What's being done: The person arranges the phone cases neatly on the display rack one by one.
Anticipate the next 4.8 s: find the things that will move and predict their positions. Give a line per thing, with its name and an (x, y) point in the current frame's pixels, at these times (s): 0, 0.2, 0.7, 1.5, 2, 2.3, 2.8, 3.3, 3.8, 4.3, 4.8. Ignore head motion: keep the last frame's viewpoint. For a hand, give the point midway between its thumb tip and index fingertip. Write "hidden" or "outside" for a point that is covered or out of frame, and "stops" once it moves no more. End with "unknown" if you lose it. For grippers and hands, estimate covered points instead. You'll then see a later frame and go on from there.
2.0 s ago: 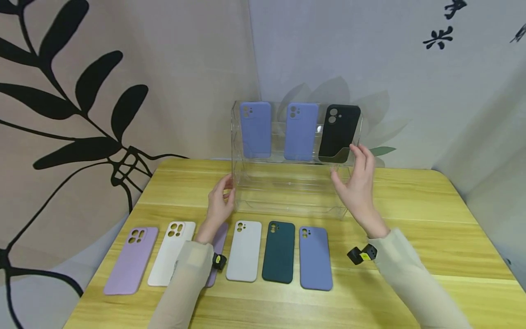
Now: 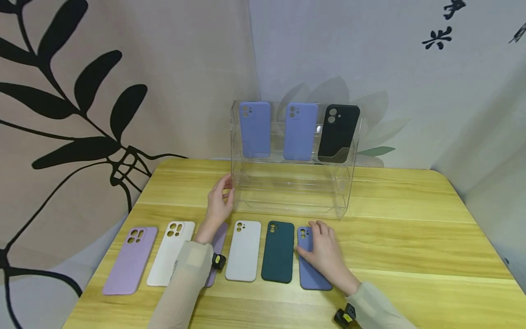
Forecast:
blue phone case: (314, 258) (314, 258) (316, 260) (318, 248) (316, 224) (314, 208) (298, 174) (276, 152) (266, 147) (259, 152) (252, 158)
right hand: (298, 234) (297, 234) (298, 237) (301, 223) (301, 200) (298, 185) (284, 152) (261, 134) (253, 131) (246, 137) (239, 143)

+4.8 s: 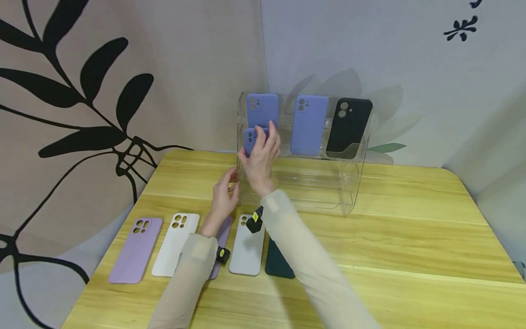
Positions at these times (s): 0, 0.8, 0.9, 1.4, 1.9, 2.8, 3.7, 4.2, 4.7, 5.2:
dark green phone case: (281, 249) (281, 249) (281, 249) (281, 249) (281, 249) (281, 249) (281, 249) (283, 246) (291, 251) (293, 250)
right hand: (245, 138) (247, 140) (250, 140) (266, 152) (276, 171) (285, 207) (273, 222) (268, 226) (271, 227) (274, 227)

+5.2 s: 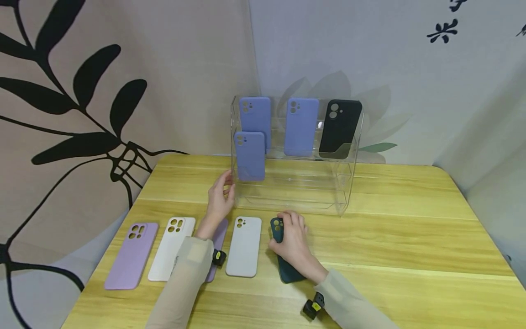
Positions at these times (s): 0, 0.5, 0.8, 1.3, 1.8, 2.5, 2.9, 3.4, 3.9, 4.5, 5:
dark green phone case: (288, 250) (288, 245) (289, 237) (295, 218) (295, 187) (292, 148) (292, 147) (291, 152) (292, 157) stops
right hand: (270, 228) (272, 221) (274, 213) (281, 195) (282, 165) (280, 128) (280, 128) (278, 135) (279, 140) (283, 142) (302, 146)

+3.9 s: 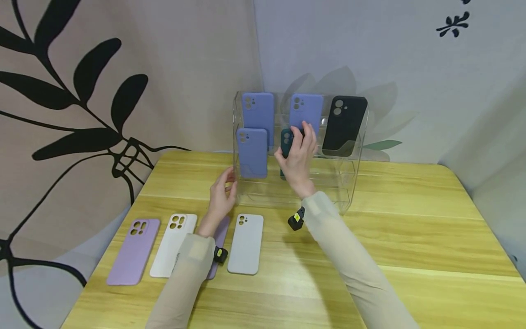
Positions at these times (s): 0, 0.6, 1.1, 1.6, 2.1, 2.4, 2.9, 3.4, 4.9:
right hand: (282, 138) (286, 139) (305, 143) (329, 152) (348, 165) (350, 169) stops

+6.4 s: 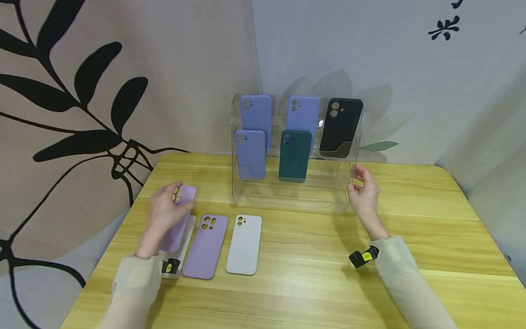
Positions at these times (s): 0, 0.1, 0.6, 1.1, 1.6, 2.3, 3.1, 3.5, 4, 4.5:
lilac phone case: (176, 219) (182, 216) (201, 208) (228, 197) (257, 186) (314, 162) (339, 146) (335, 151) (333, 155) (333, 157)
left hand: (182, 193) (187, 191) (206, 181) (232, 170) (263, 163) (318, 136) (342, 121) (339, 128) (338, 134) (337, 136)

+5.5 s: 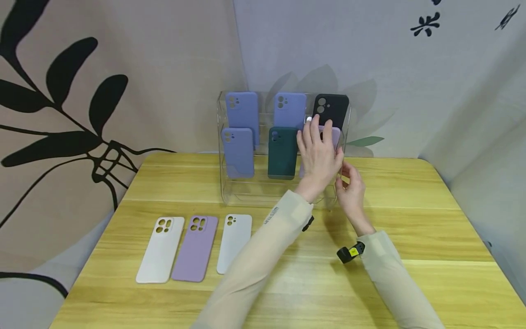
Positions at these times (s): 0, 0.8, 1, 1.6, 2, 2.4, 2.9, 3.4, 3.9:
left hand: (329, 135) (306, 147) (297, 154) (264, 170) (238, 179) (211, 191) (175, 210) (167, 223) (167, 228)

